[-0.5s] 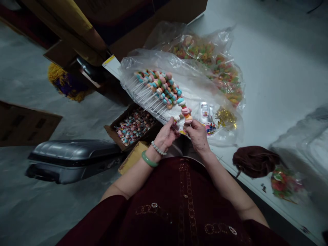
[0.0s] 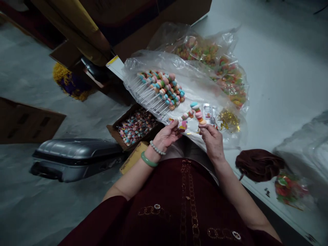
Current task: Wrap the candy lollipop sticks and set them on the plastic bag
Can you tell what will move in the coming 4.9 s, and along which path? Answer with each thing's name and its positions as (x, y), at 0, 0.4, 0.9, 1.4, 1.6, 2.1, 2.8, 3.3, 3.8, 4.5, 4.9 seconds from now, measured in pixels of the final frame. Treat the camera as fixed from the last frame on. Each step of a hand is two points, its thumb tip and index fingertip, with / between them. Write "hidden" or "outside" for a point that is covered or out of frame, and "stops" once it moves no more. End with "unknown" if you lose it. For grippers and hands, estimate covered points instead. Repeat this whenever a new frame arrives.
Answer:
blue-tipped candy skewer: (199, 115) (197, 130) (192, 133) (185, 136) (183, 134) (183, 133) (181, 132) (180, 132) (180, 127) (177, 128) (177, 125)
clear printed candy wrapper: (179, 125) (179, 122) (176, 121) (177, 124) (176, 124) (175, 123) (173, 125) (171, 120) stops
right hand: (200, 129)/(198, 127) (205, 141)/(201, 139) (204, 145)/(198, 139) (190, 146)/(189, 146) (190, 145)/(190, 143) (188, 141)/(189, 144) (188, 139)/(187, 140) (184, 140)/(185, 141) (184, 136)/(183, 136) (179, 139)/(181, 138) (183, 136)/(184, 138)

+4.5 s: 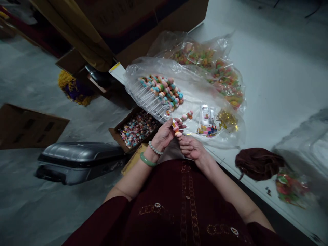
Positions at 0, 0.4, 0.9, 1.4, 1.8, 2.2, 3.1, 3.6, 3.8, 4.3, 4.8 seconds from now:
left hand: (174, 117)/(179, 121) (173, 116)/(177, 119) (173, 114)/(175, 117) (167, 109)/(171, 115) (164, 109)/(170, 113) (166, 109)/(172, 114) (169, 111)/(174, 117) (171, 113)/(174, 121) (176, 116)/(178, 122) (172, 113)/(176, 116) (174, 114)/(179, 119)
right hand: (179, 139)/(180, 138) (183, 137)/(184, 138) (183, 135)/(183, 138) (183, 136)/(182, 138) (182, 136)/(183, 138) (181, 138)/(182, 139) (178, 134)/(180, 137) (185, 133)/(184, 135) (183, 134)/(180, 135) stops

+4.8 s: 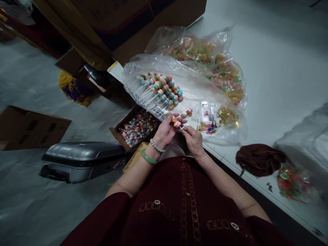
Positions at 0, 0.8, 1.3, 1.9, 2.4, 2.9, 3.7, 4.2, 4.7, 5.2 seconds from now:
left hand: (173, 111)/(178, 116) (169, 106)/(173, 113) (170, 110)/(177, 114) (175, 112)/(179, 116) (168, 109)/(171, 113) (171, 109)/(173, 111) (180, 113)/(182, 115) (175, 111)/(179, 115) (182, 128)/(180, 124) (184, 130)/(183, 135)
right hand: (181, 131)/(182, 133) (182, 133)/(180, 137) (180, 129)/(180, 135) (184, 131)/(182, 134) (179, 131)/(179, 132) (179, 134)/(174, 127) (183, 126)/(182, 131) (179, 128)/(180, 130) (182, 128)/(183, 131) (185, 128)/(187, 133)

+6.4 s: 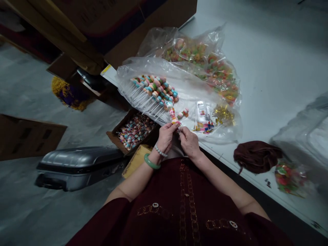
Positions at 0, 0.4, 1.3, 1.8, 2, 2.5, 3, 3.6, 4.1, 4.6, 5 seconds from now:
blue-tipped candy skewer: (172, 113) (171, 120) (170, 114) (170, 112) (174, 115) (175, 124) (185, 129) (179, 123) (180, 119) (178, 121) (180, 123)
clear printed candy wrapper: (172, 113) (171, 120) (170, 114) (170, 112) (174, 115) (175, 124) (185, 129) (179, 123) (180, 119) (178, 121) (180, 123)
left hand: (181, 124)/(179, 128) (181, 127)/(178, 133) (179, 124)/(176, 127) (182, 123)/(178, 129) (185, 126)/(182, 133) (189, 128)/(189, 133) (197, 142)/(199, 138) (195, 128)/(195, 128) (188, 129)/(189, 130) (180, 128)/(179, 134) (180, 132)/(179, 136)
right hand: (181, 132)/(179, 133) (184, 129)/(179, 124) (177, 130)/(178, 131) (183, 128)/(180, 130) (186, 127)/(184, 124) (186, 142)/(182, 140) (189, 142)/(193, 145) (191, 132)/(189, 134) (183, 134)/(183, 136) (194, 131)/(191, 132) (197, 130)/(194, 130)

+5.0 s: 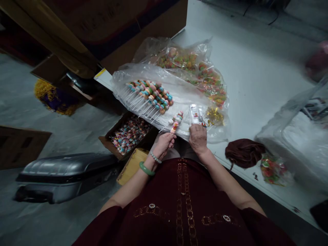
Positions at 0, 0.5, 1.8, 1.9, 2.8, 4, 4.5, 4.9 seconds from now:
blue-tipped candy skewer: (176, 124) (180, 123) (181, 124) (182, 125) (191, 146) (169, 147) hidden hidden
clear printed candy wrapper: (176, 124) (180, 123) (181, 124) (182, 125) (191, 146) (169, 147) hidden hidden
clear printed candy wrapper: hidden hidden hidden hidden hidden hidden (196, 118) (180, 120)
gold twist tie: hidden (191, 123) (188, 124) (178, 130) hidden hidden hidden hidden
left hand: (176, 132)/(175, 137) (180, 128)/(179, 135) (179, 129)/(178, 135) (182, 131)/(179, 136) (181, 145)/(176, 150) (165, 149)/(167, 147) (160, 135)/(163, 132) (191, 126)/(190, 128)
right hand: (192, 130)/(189, 130) (193, 132)/(188, 131) (192, 128)/(189, 128) (185, 132)/(182, 133) (180, 149)/(178, 147) (172, 144)/(174, 146) (198, 120)/(197, 121) (190, 131)/(189, 132)

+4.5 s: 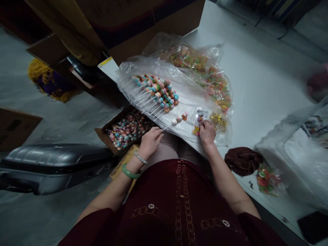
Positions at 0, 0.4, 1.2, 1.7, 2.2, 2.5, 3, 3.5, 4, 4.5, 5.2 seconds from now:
pink and white candy skewer: (180, 119) (180, 119) (179, 118) (186, 122) (190, 127) (186, 126) (186, 126) (190, 127) (188, 127) (184, 129) (179, 129)
clear printed candy wrapper: (199, 122) (184, 121) (154, 128) (162, 130) (158, 113) (163, 116) (167, 117) (168, 117) (173, 117) (175, 120) (173, 120)
left hand: (162, 134)/(165, 132) (195, 129)/(194, 131) (161, 129)/(158, 133) (166, 127)/(166, 126) (165, 113)/(165, 115) (169, 114)/(168, 119) (172, 116)/(169, 121) (170, 114)/(168, 121) (174, 115)/(173, 120) (179, 119)/(180, 124) (179, 124)/(180, 127)
right hand: (201, 124)/(199, 125) (193, 134)/(192, 135) (167, 125)/(168, 125) (192, 129)/(191, 131) (199, 139)/(197, 139) (196, 138)/(193, 138) (195, 137)/(193, 137) (200, 139)/(197, 139) (199, 142)/(194, 140) (192, 140)/(192, 141) (187, 136)/(184, 137)

